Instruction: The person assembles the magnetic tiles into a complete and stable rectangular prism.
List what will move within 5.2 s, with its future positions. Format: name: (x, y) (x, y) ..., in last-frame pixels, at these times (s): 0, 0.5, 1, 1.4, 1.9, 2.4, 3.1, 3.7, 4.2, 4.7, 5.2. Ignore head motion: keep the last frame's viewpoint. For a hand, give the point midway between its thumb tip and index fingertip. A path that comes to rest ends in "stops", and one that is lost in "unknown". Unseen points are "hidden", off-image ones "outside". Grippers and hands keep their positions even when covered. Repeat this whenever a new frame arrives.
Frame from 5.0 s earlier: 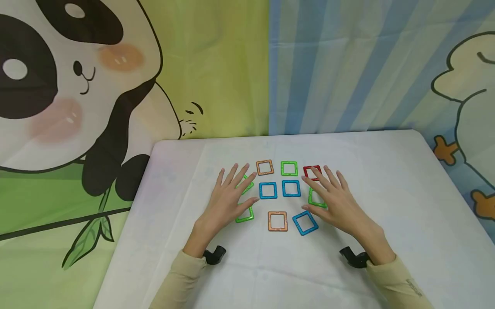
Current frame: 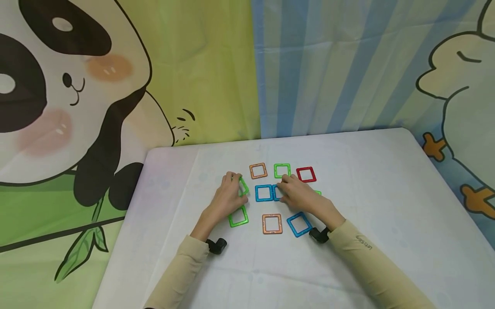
green square magnetic tile: (241, 187) (246, 189) (249, 188) (251, 188) stops
left hand: (241, 186) (248, 188) (249, 188) (251, 189) (254, 188) (253, 182) stops
right hand: (275, 194) (276, 193) (276, 193) (276, 193) (276, 193) (276, 193) (275, 194) (271, 208) (269, 224) stops

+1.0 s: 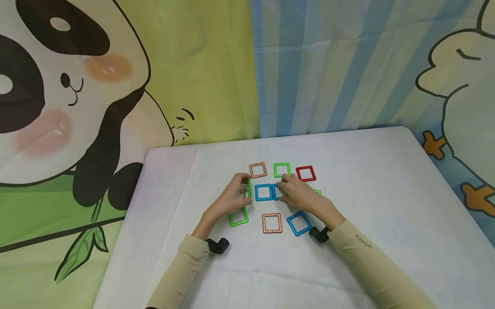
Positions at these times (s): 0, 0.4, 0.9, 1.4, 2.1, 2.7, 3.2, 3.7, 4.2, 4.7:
right hand: (275, 193) (275, 193) (276, 193) (275, 193) (275, 194) (271, 207) (268, 224) stops

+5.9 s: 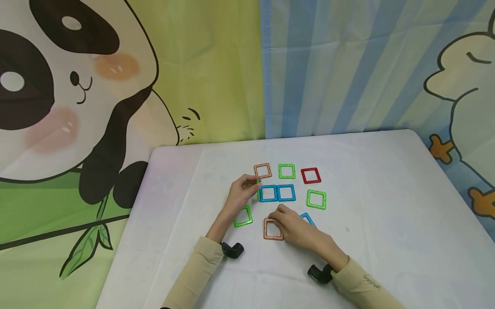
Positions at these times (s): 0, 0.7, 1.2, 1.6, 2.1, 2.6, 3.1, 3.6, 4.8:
orange square magnetic tile: (273, 229) (273, 219) (272, 207) (271, 202) stops
right hand: (268, 222) (271, 214) (270, 203) (269, 199) (267, 197) (266, 196) (267, 197) (280, 201) (298, 218)

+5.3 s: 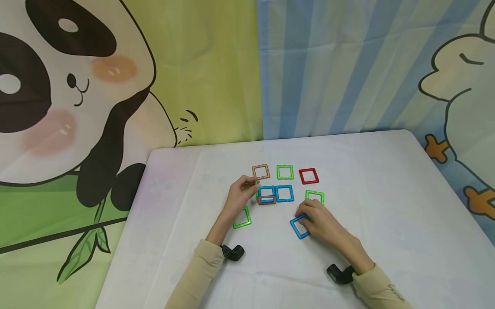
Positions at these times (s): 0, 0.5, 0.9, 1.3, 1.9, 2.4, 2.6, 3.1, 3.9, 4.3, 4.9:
blue square magnetic tile: (302, 226) (300, 228) (300, 226) (300, 222) (295, 215) (292, 207) (290, 205) (287, 201) stops
right hand: (297, 220) (297, 222) (296, 218) (296, 216) (293, 211) (290, 205) (289, 203) (287, 199) (284, 196) (283, 196) (290, 196)

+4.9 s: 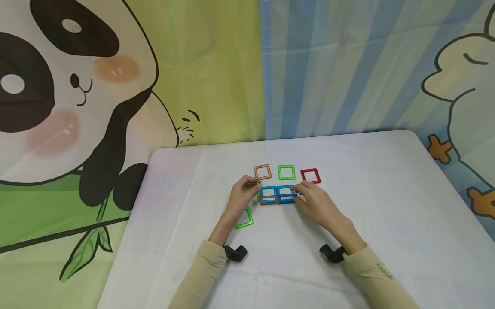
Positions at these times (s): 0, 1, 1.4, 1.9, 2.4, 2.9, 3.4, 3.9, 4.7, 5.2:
green square magnetic tile: hidden (316, 200) (316, 200) (314, 200) (311, 199) (310, 195) (302, 192) (299, 191) stops
right hand: (291, 196) (311, 201) (311, 202) (311, 200) (309, 200) (306, 196) (301, 194) (298, 192) stops

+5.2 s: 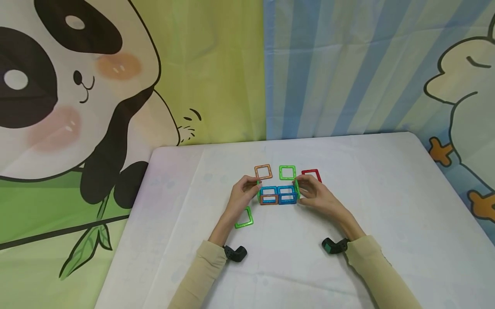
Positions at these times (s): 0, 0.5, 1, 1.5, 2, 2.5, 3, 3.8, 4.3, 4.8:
blue square magnetic tile: (287, 194) (287, 194) (288, 201) (283, 210) (274, 218) (270, 219) stops
green square magnetic tile: (259, 191) (259, 192) (260, 191) (264, 187) (269, 187) stops
blue square magnetic tile: (288, 199) (287, 200) (287, 205) (278, 215) (265, 220) (261, 220) stops
green square magnetic tile: (297, 190) (297, 190) (298, 199) (293, 214) (276, 226) (270, 228) stops
right hand: (296, 191) (293, 193) (294, 201) (293, 216) (284, 227) (282, 219) (305, 183) (310, 179) (312, 179) (307, 182)

